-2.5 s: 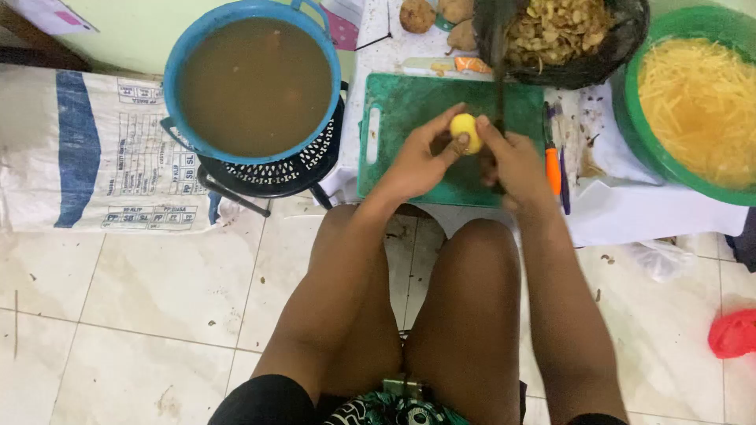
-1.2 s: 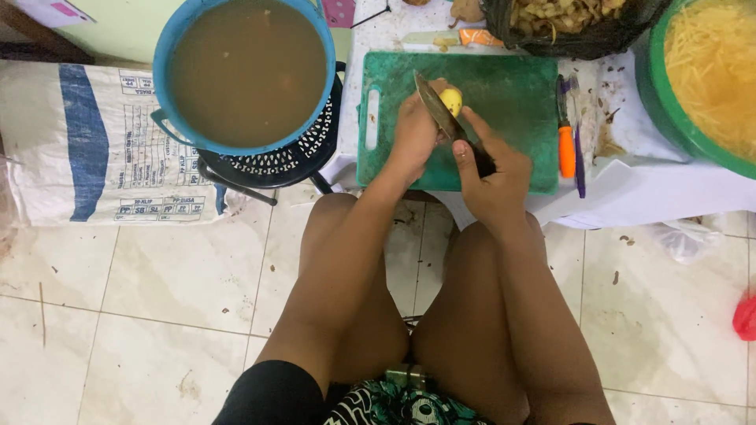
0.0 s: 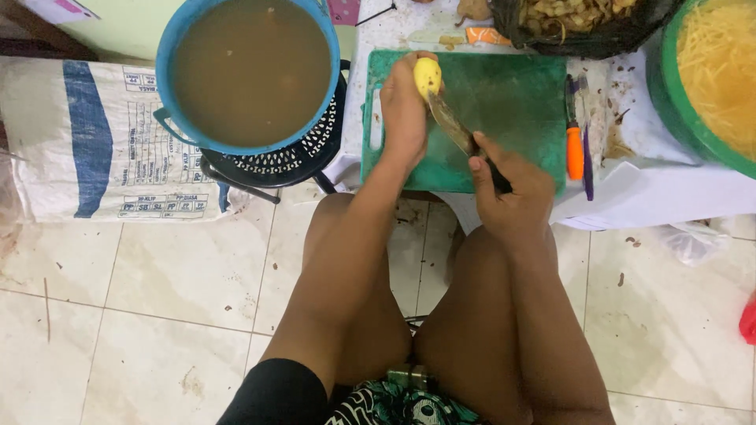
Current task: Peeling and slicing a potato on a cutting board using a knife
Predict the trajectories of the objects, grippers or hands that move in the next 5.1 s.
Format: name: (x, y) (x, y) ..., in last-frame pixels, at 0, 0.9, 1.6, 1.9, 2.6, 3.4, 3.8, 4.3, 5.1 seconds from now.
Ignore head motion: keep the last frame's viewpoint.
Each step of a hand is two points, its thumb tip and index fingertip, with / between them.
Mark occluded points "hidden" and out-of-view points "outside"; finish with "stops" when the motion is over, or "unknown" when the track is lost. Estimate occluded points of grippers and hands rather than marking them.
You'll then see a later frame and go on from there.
black-handled kitchen knife: (464, 139) (470, 137) (470, 134) (472, 135) (473, 134) (466, 138) (466, 135) (468, 133) (500, 112)
peeled yellow potato: (428, 78) (430, 79) (432, 78) (433, 79) (441, 83) (441, 81) (445, 82) (452, 85) (459, 103)
left hand: (407, 61)/(436, 61) (414, 62)/(436, 62) (413, 63)/(437, 61) (415, 63)/(440, 61) (422, 63)/(451, 69) (418, 66)/(442, 65) (422, 68)/(448, 69) (431, 70)/(452, 75) (454, 71)/(463, 91)
right hand: (476, 160)/(481, 136) (483, 156)/(485, 133) (481, 154)/(486, 132) (481, 154)/(486, 134) (480, 154)/(487, 131) (476, 159)/(479, 138) (479, 154)/(482, 132) (478, 153)/(484, 130) (509, 128)/(503, 110)

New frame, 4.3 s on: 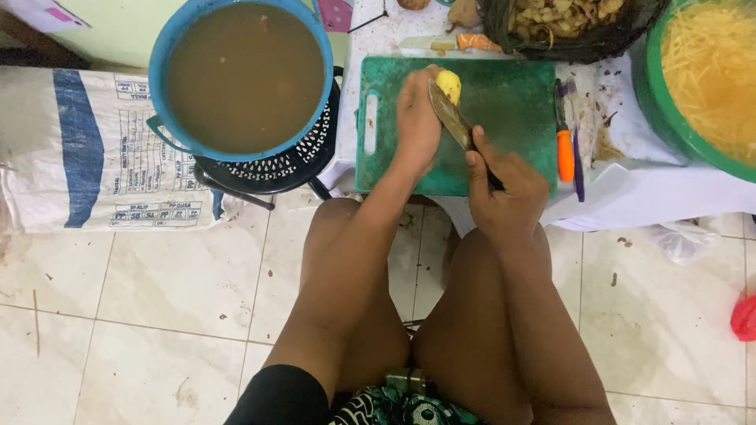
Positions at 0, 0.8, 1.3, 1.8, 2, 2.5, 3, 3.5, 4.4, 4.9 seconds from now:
black-handled kitchen knife: (463, 135) (494, 114) (494, 117) (584, 5) outside (594, 15) (575, 32) (496, 109) (455, 152) (457, 154)
peeled yellow potato: (446, 89) (454, 106) (449, 106) (443, 97) (443, 94) (435, 89) (447, 66) (452, 109) (430, 83) (429, 83)
left hand: (426, 73)/(446, 78) (449, 75)/(458, 94) (490, 112)/(448, 91) (485, 91)/(442, 88) (483, 86)/(442, 84) (461, 66)/(444, 85) (445, 62)/(448, 41) (423, 70)/(459, 71) (413, 63)/(446, 67) (411, 61)/(443, 65)
right hand: (473, 154)/(479, 132) (503, 130)/(497, 113) (495, 142)/(524, 109) (582, 43)/(594, 12) (581, 25)/outside outside/(589, 12) (563, 57)/(577, 35) (516, 120)/(501, 106) (468, 187)/(464, 157) (470, 186)/(466, 158)

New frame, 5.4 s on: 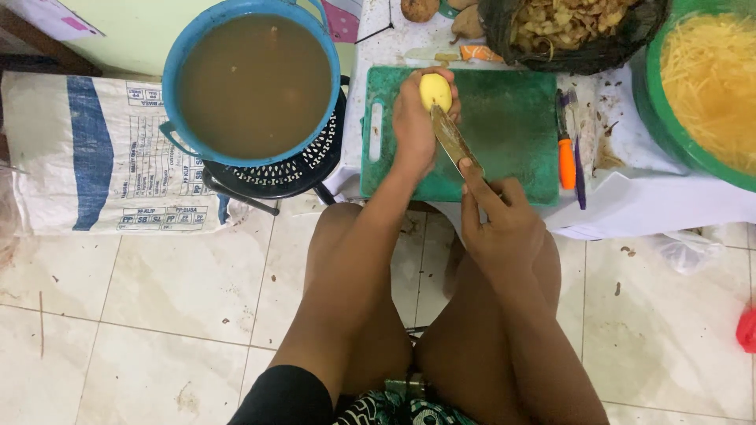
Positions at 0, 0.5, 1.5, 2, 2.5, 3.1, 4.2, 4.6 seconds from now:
black-handled kitchen knife: (462, 159) (457, 157) (502, 88) (509, 84) (482, 88) (498, 83) (558, 55) (466, 150)
peeled yellow potato: (435, 93) (435, 92) (456, 107) (448, 106) (440, 104) (444, 112) (452, 119) (440, 122)
left hand: (417, 75)/(448, 76) (416, 74)/(445, 74) (437, 82)/(468, 84) (420, 75)/(454, 77) (412, 74)/(436, 90) (409, 78)/(440, 101) (459, 106)/(449, 100) (423, 113)/(425, 107)
right hand: (472, 189)/(468, 164) (462, 189)/(462, 163) (459, 118)/(469, 117) (476, 113)/(475, 118) (450, 113)/(461, 110) (474, 105)/(468, 115) (551, 95)/(545, 91) (473, 187)/(478, 155)

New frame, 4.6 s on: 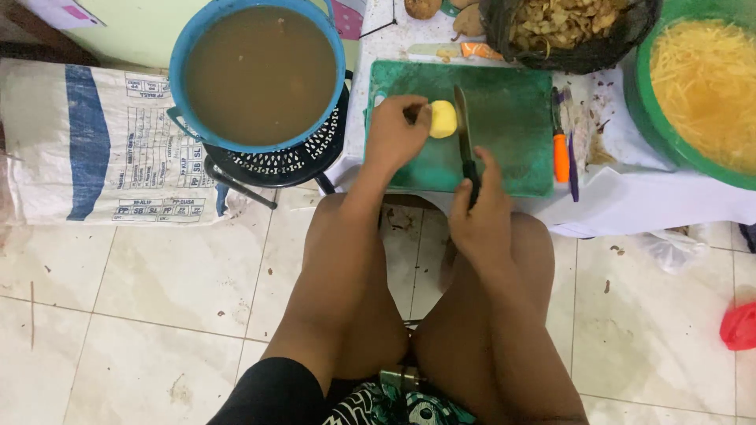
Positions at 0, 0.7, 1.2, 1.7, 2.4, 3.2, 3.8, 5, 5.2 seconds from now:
black-handled kitchen knife: (465, 144) (449, 142) (450, 140) (445, 130) (449, 145) (486, 151) (463, 149) (454, 150) (449, 147)
peeled yellow potato: (441, 119) (440, 120) (444, 119) (441, 115) (432, 117) (453, 121) (448, 138) stops
peeled potato half: hidden hidden hidden hidden (452, 117) (502, 110) stops
left hand: (424, 109)/(426, 105) (427, 110)/(426, 110) (431, 109)/(429, 112) (430, 107)/(428, 113) (423, 107)/(425, 106) (445, 131)/(462, 120) (433, 140)/(439, 129) (438, 128)/(438, 132) (438, 127)/(438, 129)
right hand: (472, 180)/(477, 149) (453, 184)/(452, 142) (451, 185)/(454, 141) (440, 184)/(451, 128) (452, 190)/(454, 148) (490, 182)/(489, 150) (464, 189)/(465, 149) (455, 190)/(461, 148) (443, 188)/(454, 146)

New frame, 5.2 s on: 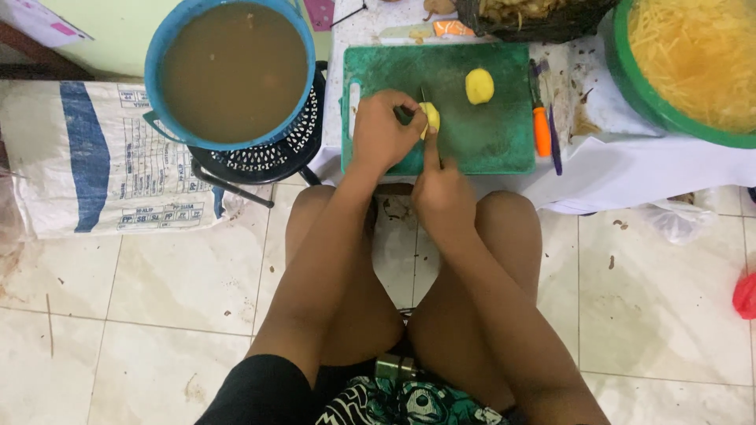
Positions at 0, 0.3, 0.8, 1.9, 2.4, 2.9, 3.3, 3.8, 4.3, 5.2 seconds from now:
black-handled kitchen knife: (430, 130) (430, 131) (440, 172) (435, 145) (434, 143) (432, 141) (433, 147) (431, 143) (431, 144) (447, 145)
right hand: (428, 173)/(435, 128) (430, 179)/(435, 135) (447, 225)/(443, 183) (439, 190)/(437, 146) (438, 188)/(437, 143) (438, 181)/(435, 137) (437, 191)/(434, 149) (433, 181)/(433, 140) (430, 186)/(430, 142) (449, 188)/(449, 148)

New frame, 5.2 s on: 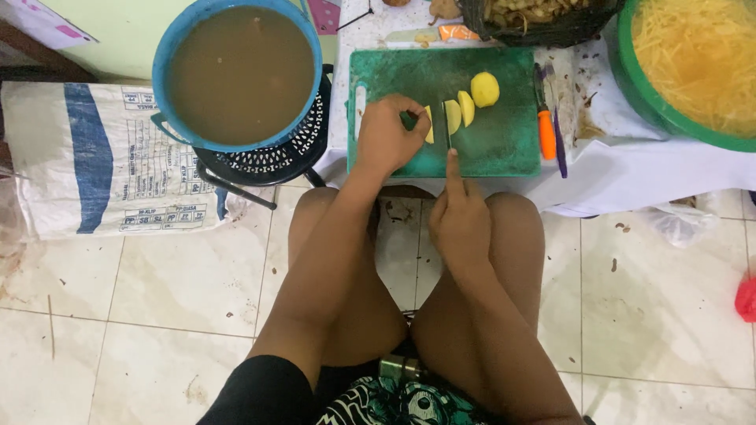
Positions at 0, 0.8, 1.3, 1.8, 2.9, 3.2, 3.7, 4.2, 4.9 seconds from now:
black-handled kitchen knife: (450, 148) (437, 148) (437, 145) (435, 146) (454, 156) (441, 156) (438, 149) (436, 153) (435, 143)
right hand: (452, 190)/(452, 150) (434, 191)/(437, 147) (437, 187)/(437, 145) (436, 186)/(436, 144) (458, 201)/(458, 161) (441, 197)/(443, 157) (441, 187)/(439, 145) (439, 194)/(437, 151) (437, 183)/(437, 142)

